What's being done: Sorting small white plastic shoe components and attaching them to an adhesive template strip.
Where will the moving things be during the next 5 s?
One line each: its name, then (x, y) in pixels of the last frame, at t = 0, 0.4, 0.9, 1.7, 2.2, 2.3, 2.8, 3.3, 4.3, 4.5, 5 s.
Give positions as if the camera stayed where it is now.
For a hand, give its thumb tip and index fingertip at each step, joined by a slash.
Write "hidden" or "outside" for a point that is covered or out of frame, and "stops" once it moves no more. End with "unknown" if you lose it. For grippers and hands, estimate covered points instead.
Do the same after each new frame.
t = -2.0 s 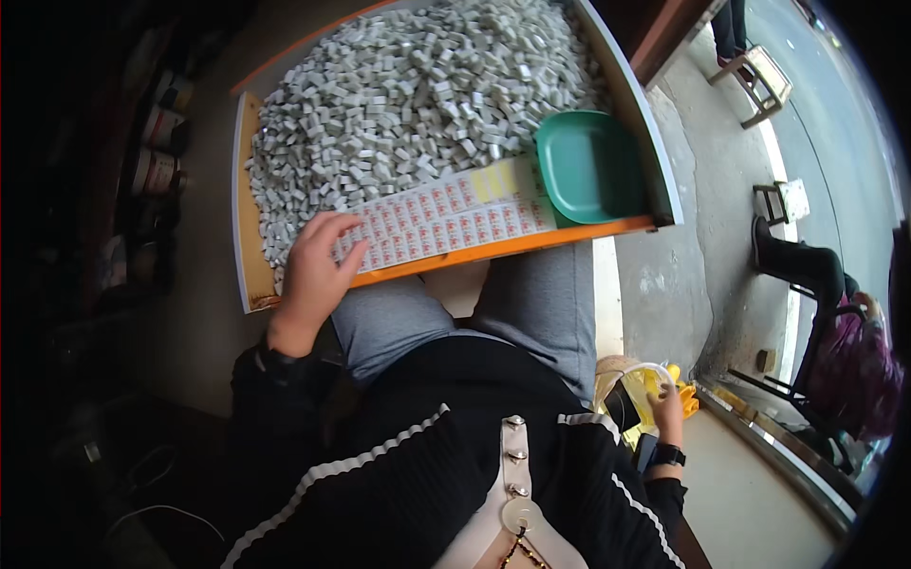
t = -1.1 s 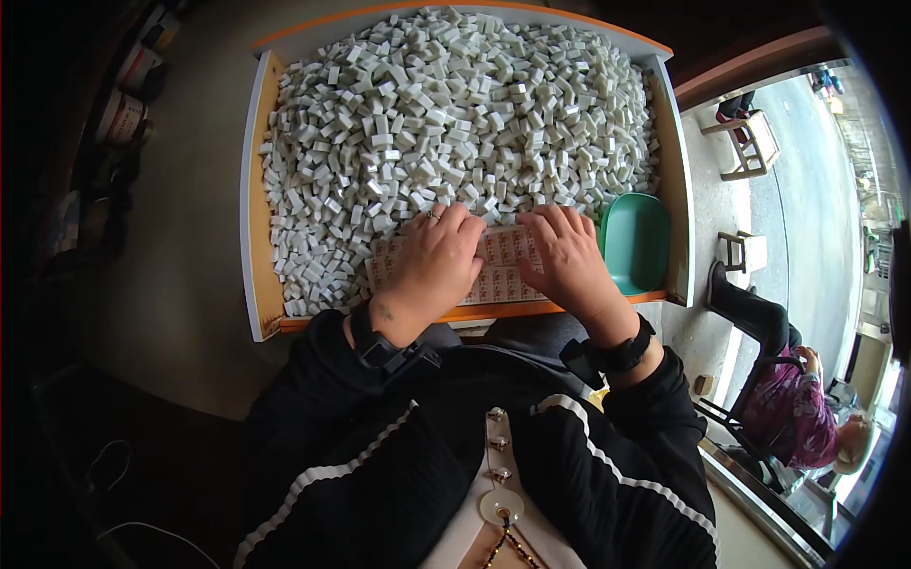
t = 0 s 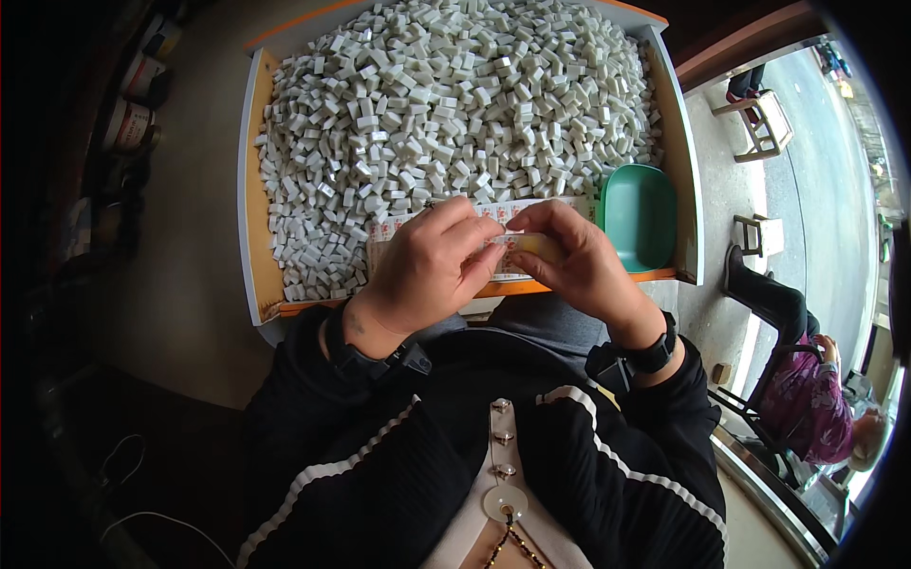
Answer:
sheet of red-printed stickers: (501, 246) (492, 254) (456, 242) (501, 233) stops
small red-printed sticker: hidden hidden hidden hidden hidden hidden (527, 231) (528, 227) (508, 224) hidden hidden
left hand: (492, 244)/(498, 230) (472, 244)/(470, 243) (351, 249)/(335, 257) (492, 225)/(491, 217) (496, 234)/(501, 213) (496, 234)/(501, 213) (498, 225)/(499, 216) (488, 230)/(494, 208) (495, 227)/(498, 214) (493, 230)/(501, 218) (490, 232)/(512, 197)
right hand: (516, 254)/(517, 231) (521, 243)/(524, 238) (528, 219)/(531, 211) (524, 229)/(520, 212) (532, 246)/(520, 225) (531, 243)/(522, 221) (542, 239)/(552, 233) (514, 233)/(543, 220) (511, 231)/(537, 224) (508, 231)/(530, 224) (493, 233)/(512, 218)

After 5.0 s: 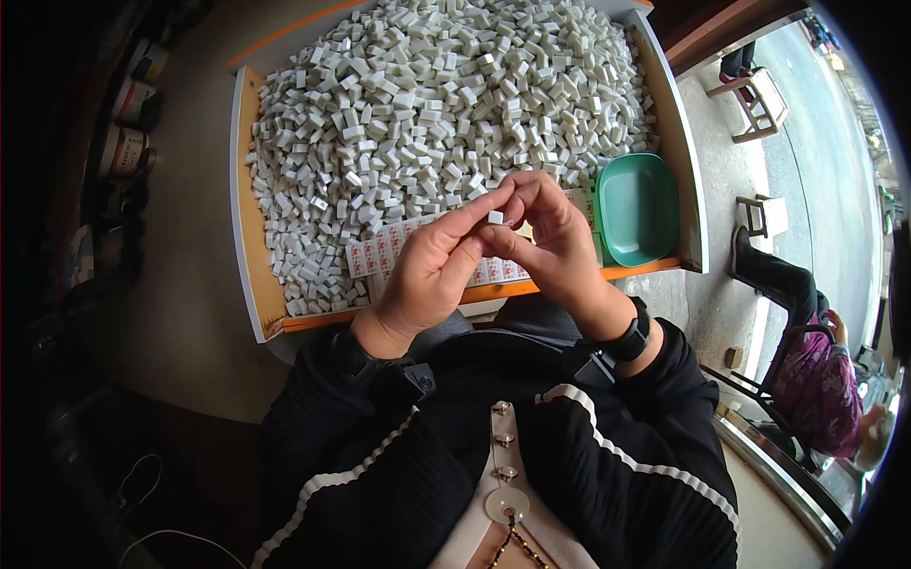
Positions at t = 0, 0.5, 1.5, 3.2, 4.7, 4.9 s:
small white plastic piece: (495, 218) (487, 210) (640, 205) stops
left hand: (485, 235)/(505, 197) (474, 218)/(477, 210) (412, 188)/(403, 183) (488, 238)/(480, 209) (471, 242)/(492, 186) (475, 250)/(490, 170)
right hand: (489, 235)/(507, 218) (483, 232)/(503, 218) (609, 208)/(632, 199) (505, 232)/(535, 215) (480, 230)/(495, 212) (472, 237)/(483, 212)

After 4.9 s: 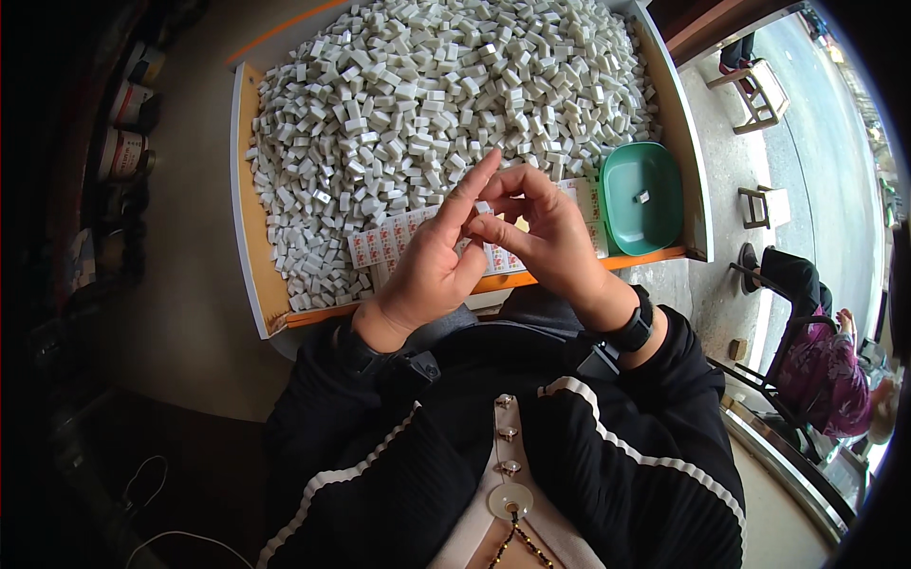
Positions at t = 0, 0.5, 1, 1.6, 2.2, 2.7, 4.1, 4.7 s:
small white plastic piece: (483, 208) (632, 189) stops
small white plastic piece: hidden hidden hidden (468, 212) (467, 206) (485, 206) (464, 201) (479, 212)
left hand: (480, 240)/(494, 158) (419, 185)/(414, 177) (448, 181)/(429, 178) (468, 217)/(473, 203) (464, 204)/(470, 182) (473, 210)/(489, 186) (463, 218)/(463, 186) (475, 228)/(482, 192)
right hand: (477, 226)/(488, 201) (610, 189)/(630, 179) (500, 225)/(495, 206) (498, 234)/(491, 220) (515, 198)/(535, 195) (501, 216)/(533, 205) (511, 200)/(545, 196) (484, 220)/(516, 207)

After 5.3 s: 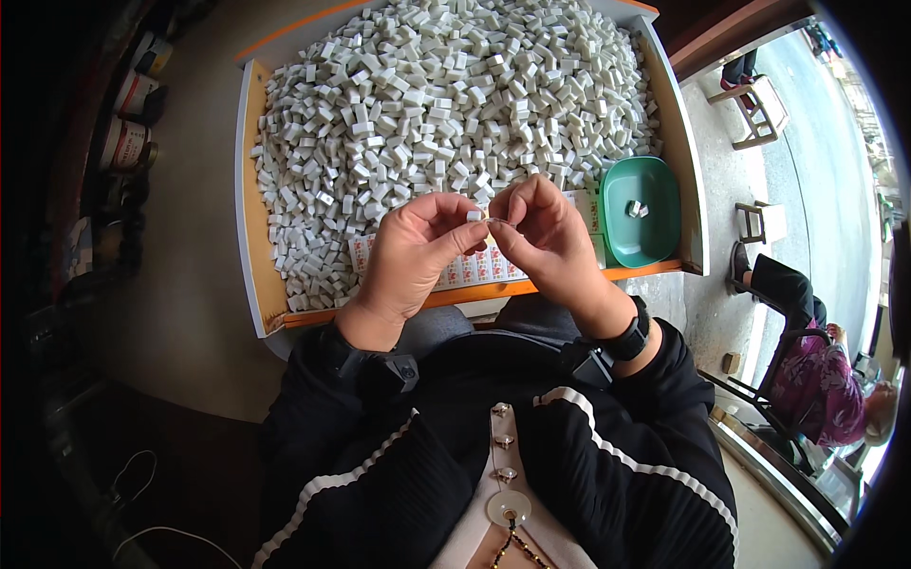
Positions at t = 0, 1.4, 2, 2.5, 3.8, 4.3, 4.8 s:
small white plastic piece: (475, 216) (568, 216) hidden hidden hidden (645, 206) (645, 206)
left hand: (477, 228)/(477, 211) (468, 246)/(489, 169) (566, 260)/(571, 243) (559, 282)/(569, 265) (424, 128)/(432, 128) (356, 100)/(361, 110) (421, 171)/(434, 179)
right hand: (489, 233)/(515, 220) (535, 221)/(560, 201) (573, 76)/(568, 93) (598, 45)/(586, 65) (521, 98)/(506, 123) (400, 286)/(396, 267) (571, 122)/(561, 143)

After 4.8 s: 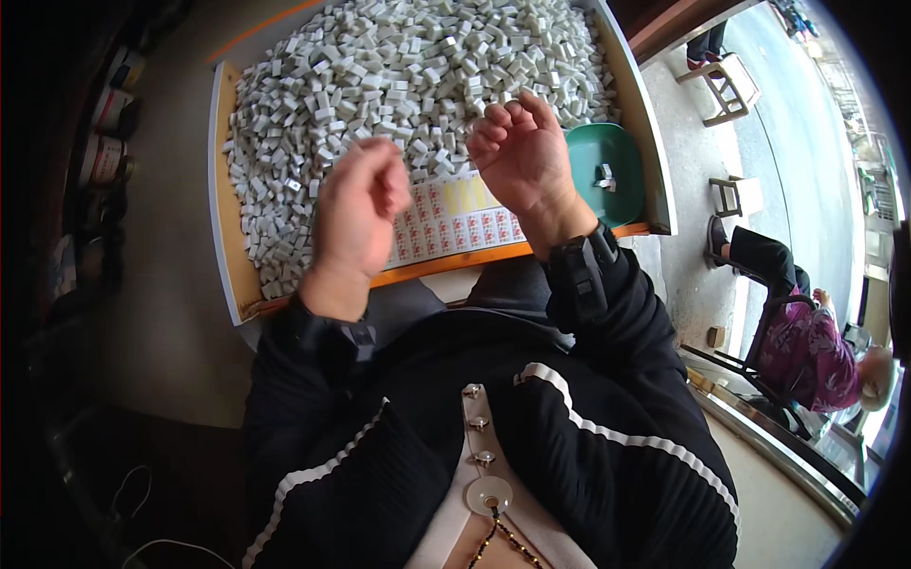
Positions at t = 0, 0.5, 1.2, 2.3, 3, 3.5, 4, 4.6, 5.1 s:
small white plastic piece: hidden hidden hidden (405, 205) (399, 199) (413, 185) (412, 189) (413, 181) (406, 176)
small red-printed sticker: hidden hidden hidden hidden (431, 204) (454, 183) (449, 188) hidden hidden
left hand: (379, 144)/(391, 150) (553, 248)/(518, 227) (416, 149)/(389, 149) (412, 207)/(410, 204) (409, 203)/(410, 193) (416, 200)/(423, 174) unknown
right hand: (525, 92)/(515, 111) (553, 78)/(540, 95) (454, 186)/(455, 178) (444, 207)/(432, 190) (454, 212)/(446, 199) (439, 193)/(468, 172) (429, 196)/(463, 177) (432, 193)/(459, 179) (428, 186)/(447, 171)

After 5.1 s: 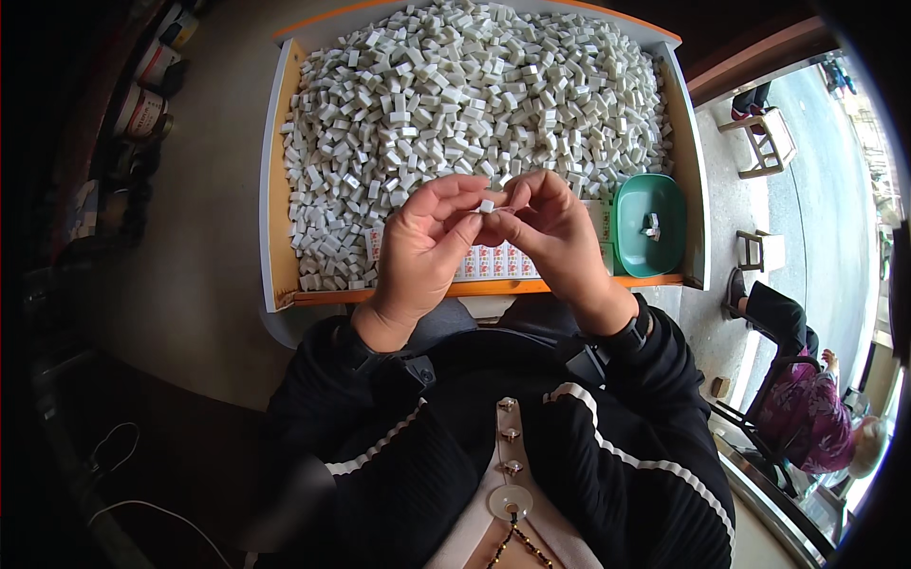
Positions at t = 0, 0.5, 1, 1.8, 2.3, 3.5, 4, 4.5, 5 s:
small white plastic piece: (487, 206) (492, 213) (506, 229) (667, 243) stops
left hand: (476, 215)/(481, 182) (474, 238)/(491, 158) (486, 250)/(502, 166) (439, 198)/(443, 194) (451, 208)/(447, 202) (473, 238)/(482, 208) (478, 223)/(477, 206) (470, 223)/(484, 203) (478, 242)/(501, 164)
right hand: (497, 216)/(517, 205) (477, 232)/(500, 206) (495, 236)/(518, 220) (481, 230)/(482, 214) (482, 227)/(480, 221) (488, 228)/(520, 214) (490, 228)/(517, 217) (484, 225)/(504, 214) (472, 233)/(488, 213)

